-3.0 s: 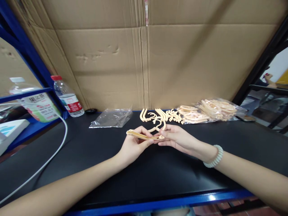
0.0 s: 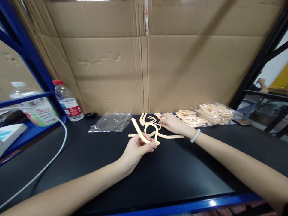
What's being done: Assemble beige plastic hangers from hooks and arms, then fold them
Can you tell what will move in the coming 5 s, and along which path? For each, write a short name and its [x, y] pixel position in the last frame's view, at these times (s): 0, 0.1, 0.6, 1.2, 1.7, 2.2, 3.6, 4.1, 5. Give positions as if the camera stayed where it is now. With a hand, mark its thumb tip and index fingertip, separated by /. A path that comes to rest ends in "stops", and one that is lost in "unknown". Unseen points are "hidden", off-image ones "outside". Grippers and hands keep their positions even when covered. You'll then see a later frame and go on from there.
beige hanger arm: [141, 134] [140, 135] [140, 134] [140, 133] [142, 136] [145, 137] [141, 136] [140, 133] [147, 140]
beige hanger hook: [154, 127] [154, 127] [152, 127] [151, 129] [151, 135] [157, 135] [156, 126] [158, 128] [159, 126]
beige hanger arm: [160, 115] [160, 115] [173, 110] [164, 119] [166, 128] [164, 132] [166, 127] [168, 142] [169, 140]
left hand: [159, 143]/[151, 142] [159, 144]/[151, 142] [157, 143]/[150, 141] [158, 144]/[151, 139] [160, 148]/[153, 143] [162, 151]/[153, 145] [160, 144]/[152, 142] [149, 137]/[147, 137] [137, 136]/[137, 137]
right hand: [161, 124]/[158, 125] [160, 123]/[158, 126] [177, 106]/[175, 106] [166, 135]/[164, 128] [161, 144]/[160, 140] [160, 149]/[160, 146] [161, 141]/[163, 140] [178, 139]/[178, 137] [181, 139]/[183, 138]

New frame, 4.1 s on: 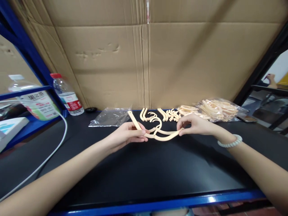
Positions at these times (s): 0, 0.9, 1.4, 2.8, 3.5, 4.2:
beige hanger arm: [140, 128] [147, 135] [147, 136] [149, 132] stops
beige hanger arm: [168, 138] [170, 136] [169, 136] [171, 132] stops
left hand: [148, 133]/[146, 132] [137, 131]/[136, 133] [135, 133]/[134, 135] [136, 131]/[137, 133] stops
right hand: [179, 135]/[179, 133] [181, 135]/[183, 134] [180, 135]/[183, 135] [183, 131]/[182, 132] stops

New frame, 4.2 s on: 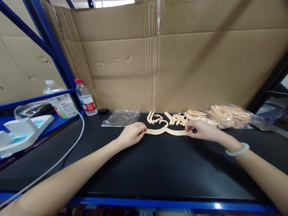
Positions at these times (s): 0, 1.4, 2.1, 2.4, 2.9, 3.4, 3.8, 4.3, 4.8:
beige hanger arm: [148, 117] [148, 117] [149, 116] [149, 116] [148, 115] [154, 117] [156, 135] stops
beige hanger hook: [158, 116] [158, 116] [156, 114] [155, 114] [164, 103] [173, 112] [175, 123] [175, 124] [173, 124]
left hand: [143, 131]/[146, 133] [143, 127]/[145, 126] [151, 115]/[149, 113] [150, 115]/[149, 112] [150, 114]/[149, 112] [156, 118]/[156, 118] [159, 138]/[158, 138] [156, 135]/[156, 135] [156, 138]/[157, 136]
right hand: [189, 133]/[188, 134] [183, 128]/[183, 130] [153, 120]/[154, 119] [152, 116]/[153, 116] [167, 102]/[165, 102] [175, 118]/[173, 117] [171, 132]/[173, 126] [171, 131]/[171, 133] [170, 131]/[171, 135]

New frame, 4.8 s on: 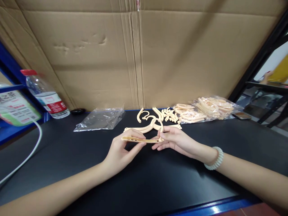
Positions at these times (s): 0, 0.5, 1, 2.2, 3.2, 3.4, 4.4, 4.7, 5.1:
beige hanger arm: [141, 140] [142, 141] [138, 138] [134, 134] [132, 135] [134, 136] [131, 134] [134, 136] [135, 137]
beige hanger hook: [161, 127] [159, 125] [162, 125] [151, 123] [146, 128] [147, 130] [143, 126] [146, 130] [147, 135]
beige hanger arm: [159, 112] [159, 112] [159, 112] [157, 111] [148, 121] [158, 129] [159, 127] [157, 127] [156, 126]
left hand: [143, 143]/[144, 141] [145, 145]/[145, 143] [146, 139]/[143, 141] [155, 142]/[149, 141] [152, 144]/[145, 138] [154, 146]/[147, 140] [151, 143]/[144, 137] [153, 147]/[146, 140] [153, 152]/[147, 143]
right hand: [158, 133]/[159, 137] [156, 135]/[160, 139] [156, 136]/[159, 138] [161, 122]/[155, 122] [162, 128]/[156, 128] [157, 135]/[156, 135] [163, 127]/[158, 124] [157, 137]/[154, 127] [154, 145]/[152, 129]

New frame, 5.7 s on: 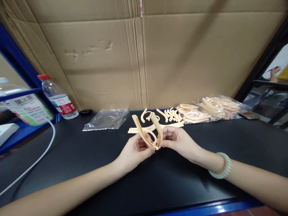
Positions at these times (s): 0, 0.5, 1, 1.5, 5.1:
beige hanger hook: [153, 134] [153, 134] [153, 125] [160, 116] [159, 118]
beige hanger arm: [159, 130] [160, 131] [163, 125] [169, 134] [170, 130]
left hand: [158, 150]/[150, 143] [158, 149]/[150, 143] [157, 143]/[148, 139] [142, 129]/[138, 128] [135, 132]/[142, 131]
right hand: [158, 147]/[159, 140] [158, 147]/[161, 142] [158, 141]/[161, 134] [179, 133]/[180, 132] unknown

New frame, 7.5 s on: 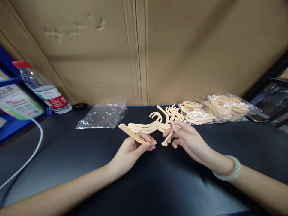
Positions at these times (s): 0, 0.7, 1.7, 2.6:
beige hanger hook: [170, 134] [166, 137] [166, 133] [164, 132]
left hand: [154, 142]/[151, 143] [155, 149]/[153, 146] stops
right hand: [169, 124]/[170, 128] [159, 145]/[158, 134] [158, 145]/[157, 147] [157, 144]/[159, 147]

